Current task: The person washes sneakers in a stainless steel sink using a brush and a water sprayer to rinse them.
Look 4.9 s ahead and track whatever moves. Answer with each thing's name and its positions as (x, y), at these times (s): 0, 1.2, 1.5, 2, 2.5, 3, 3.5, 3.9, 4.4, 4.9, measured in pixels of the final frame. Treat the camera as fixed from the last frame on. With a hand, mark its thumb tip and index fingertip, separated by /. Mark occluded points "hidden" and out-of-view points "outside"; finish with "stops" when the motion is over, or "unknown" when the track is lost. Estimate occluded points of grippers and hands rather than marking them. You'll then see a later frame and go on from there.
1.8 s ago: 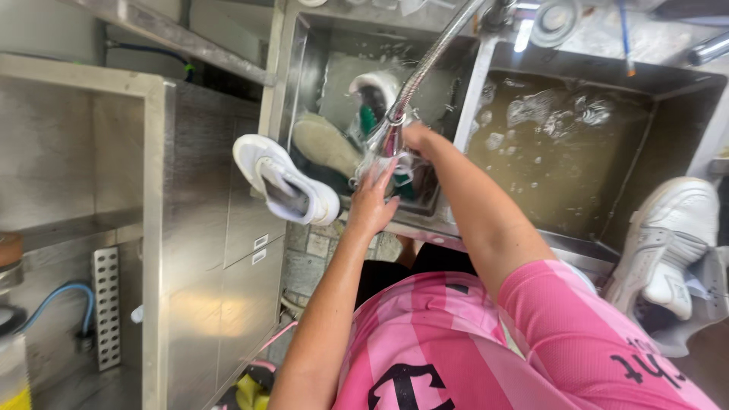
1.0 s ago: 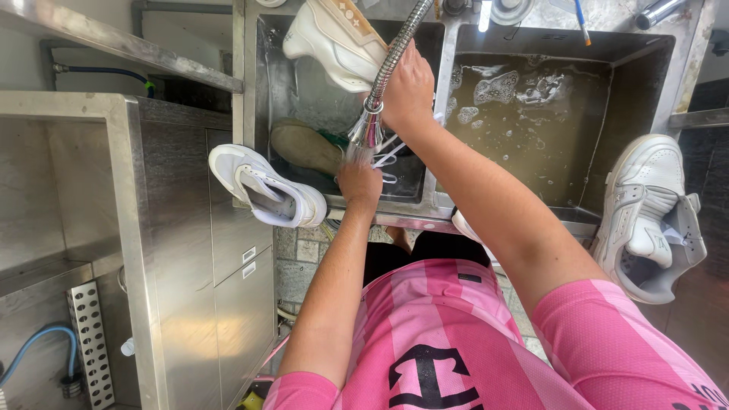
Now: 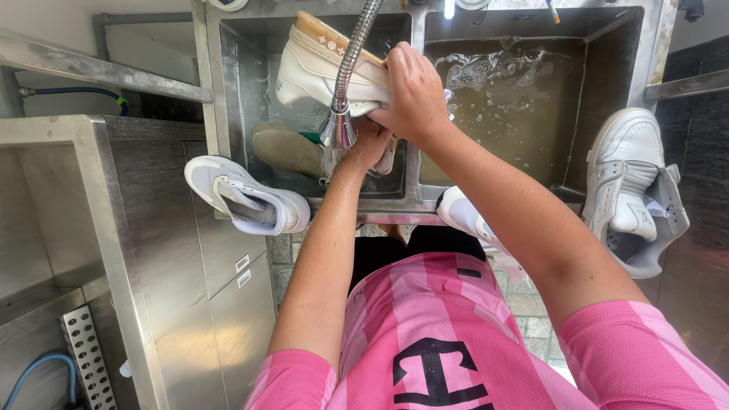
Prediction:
white leather sneaker with tan sole: (347, 74) (409, 35) (417, 38) (397, 99) (388, 102) (398, 126) (421, 101) (430, 91) (425, 98) (421, 103)
left hand: (397, 119)/(394, 109) (396, 174)/(395, 173) (347, 144)/(322, 129) (375, 84)/(370, 81) (375, 85)/(374, 71) (357, 74)/(359, 64) (364, 74)/(364, 69) (350, 53)/(390, 47) (353, 55)/(387, 56) (352, 57)/(388, 53)
right hand: (377, 100)/(391, 66) (431, 62)/(458, 34) (439, 68)/(466, 29) (400, 116)/(426, 80) (378, 121)/(412, 84) (367, 123)/(410, 92) (419, 107)/(425, 45) (420, 119)/(421, 43) (410, 131)/(406, 61) (405, 138)/(400, 65)

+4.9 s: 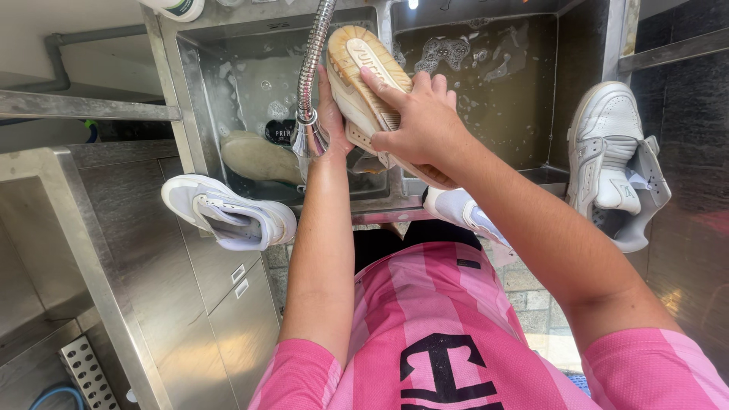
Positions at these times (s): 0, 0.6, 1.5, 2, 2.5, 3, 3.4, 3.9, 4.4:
white leather sneaker with tan sole: (390, 108) (375, 119) (406, 147) (401, 155) (399, 152) (403, 156) (431, 123) (438, 93) (509, 153)
chrome faucet sprayer with flexible hose: (309, 136) (309, 136) (315, 113) (328, 119) (327, 117) (327, 119) (318, 134) stops
left hand: (315, 68)/(352, 59) (294, 116)/(308, 114) (339, 79)/(334, 95) (333, 135)/(323, 120) (341, 115)/(317, 98) (342, 119)/(333, 108) (346, 154)/(340, 151) (410, 191)/(413, 173) (476, 223)/(469, 160)
right hand: (376, 149)/(361, 75) (363, 126)/(370, 72) (426, 132)/(404, 143) (412, 142)/(392, 143) (411, 138)/(397, 149) (408, 146)/(389, 127) (422, 173)/(423, 91) (443, 182)/(500, 100) (640, 229)/outside

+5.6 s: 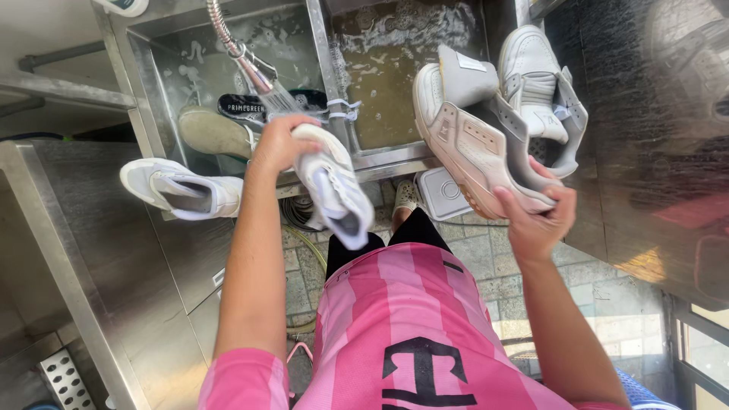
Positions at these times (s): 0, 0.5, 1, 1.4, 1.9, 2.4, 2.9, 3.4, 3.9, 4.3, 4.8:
white leather sneaker with tan sole: (481, 137) (472, 125) (471, 123) (474, 137) (479, 114) stops
white and lavender mesh sneaker: (333, 184) (310, 174) (308, 173) (309, 166) (330, 163) (348, 136) (383, 109) (335, 30) outside outside outside
bunch of insoles and white laces: (237, 125) (237, 125) (237, 125) (237, 125) (237, 125) (237, 125) (255, 108) (245, 119) (284, 119) (310, 100) (297, 97)
left hand: (319, 150)/(317, 127) (295, 132)/(278, 104) (284, 128)/(265, 122) (280, 122)/(266, 119) (301, 118)/(288, 116) (313, 98)/(316, 102) (339, 104)/(328, 81) (264, 108)/(215, 112) (287, 109)/(285, 109) (318, 79)/(324, 84) (304, 74)/(300, 74)
right hand: (498, 190)/(541, 191) (457, 187)/(490, 189) (465, 194)/(488, 193) (467, 203)/(490, 201) (461, 181)/(490, 165) (384, 169)/(375, 123) (417, 153)/(407, 107) (379, 78)/(367, 31) (370, 22)/outside (397, 20)/outside (400, 53)/(387, 4)

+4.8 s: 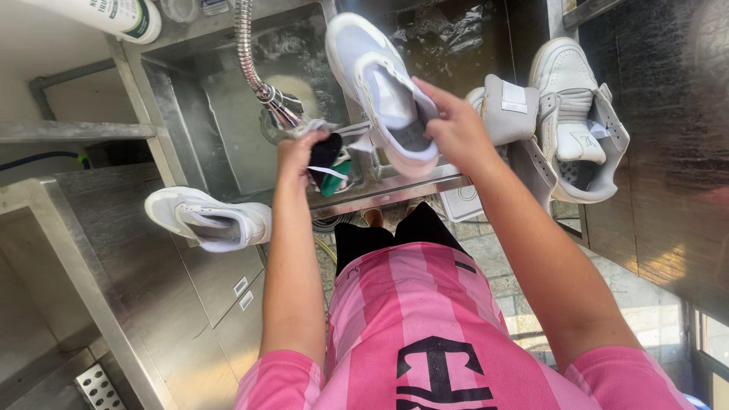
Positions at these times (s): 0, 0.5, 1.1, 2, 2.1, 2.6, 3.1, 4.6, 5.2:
white and lavender mesh sneaker: (383, 93) (382, 198) (263, 210) stops
bunch of insoles and white laces: (313, 142) (215, 135) (225, 144) (240, 138) (240, 135) (272, 146) (270, 155) (264, 163) (266, 156)
left hand: (325, 135)/(320, 132) (244, 142)/(232, 134) (244, 147)/(233, 141) (227, 132)/(238, 127) (235, 132)/(242, 128) (247, 158)/(235, 117) (252, 163)/(241, 133) (235, 147)/(226, 124) (249, 138)/(232, 138)
right hand: (431, 132)/(417, 82) (434, 208)/(408, 174) (272, 142)/(273, 83) (235, 179)/(237, 144) (242, 178)/(243, 145) (267, 180)/(241, 137) (262, 183)/(250, 103) (249, 139)/(248, 129) (258, 111)/(252, 122)

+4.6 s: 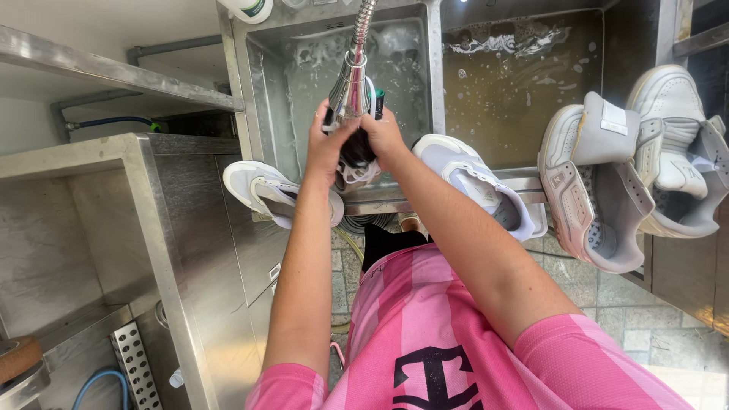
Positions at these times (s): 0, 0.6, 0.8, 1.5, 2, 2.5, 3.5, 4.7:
white and lavender mesh sneaker: (476, 184) (476, 184) (476, 184) (476, 184) (476, 184) (476, 184) (300, 177) (307, 196)
bunch of insoles and white laces: (358, 142) (361, 136) (362, 137) (356, 130) (314, 122) (303, 142) (227, 245) (305, 251)
left hand: (355, 119)/(341, 96) (371, 112)/(348, 110) (369, 110)/(348, 109) (359, 116)/(342, 99) (320, 113)/(299, 105) (302, 134)/(284, 123) (206, 246)/(208, 220) (289, 255)/(300, 228)
right hand: (356, 115)/(353, 106) (368, 88)/(356, 99) (368, 81)/(356, 93) (380, 60)/(354, 73) (446, 23)/outside outside (362, 199)/(376, 202) (360, 212)/(363, 208)

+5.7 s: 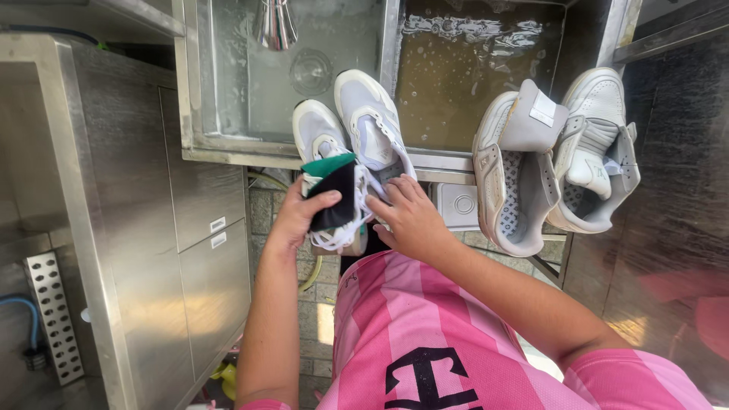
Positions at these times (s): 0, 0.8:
white and lavender mesh sneaker: (375, 134) (406, 184)
white and lavender mesh sneaker: (323, 148) (360, 201)
bunch of insoles and white laces: (336, 203) (276, 182)
left hand: (334, 197)/(330, 175) (261, 192)/(286, 141)
right hand: (379, 229)/(369, 197) (367, 251)/(393, 235)

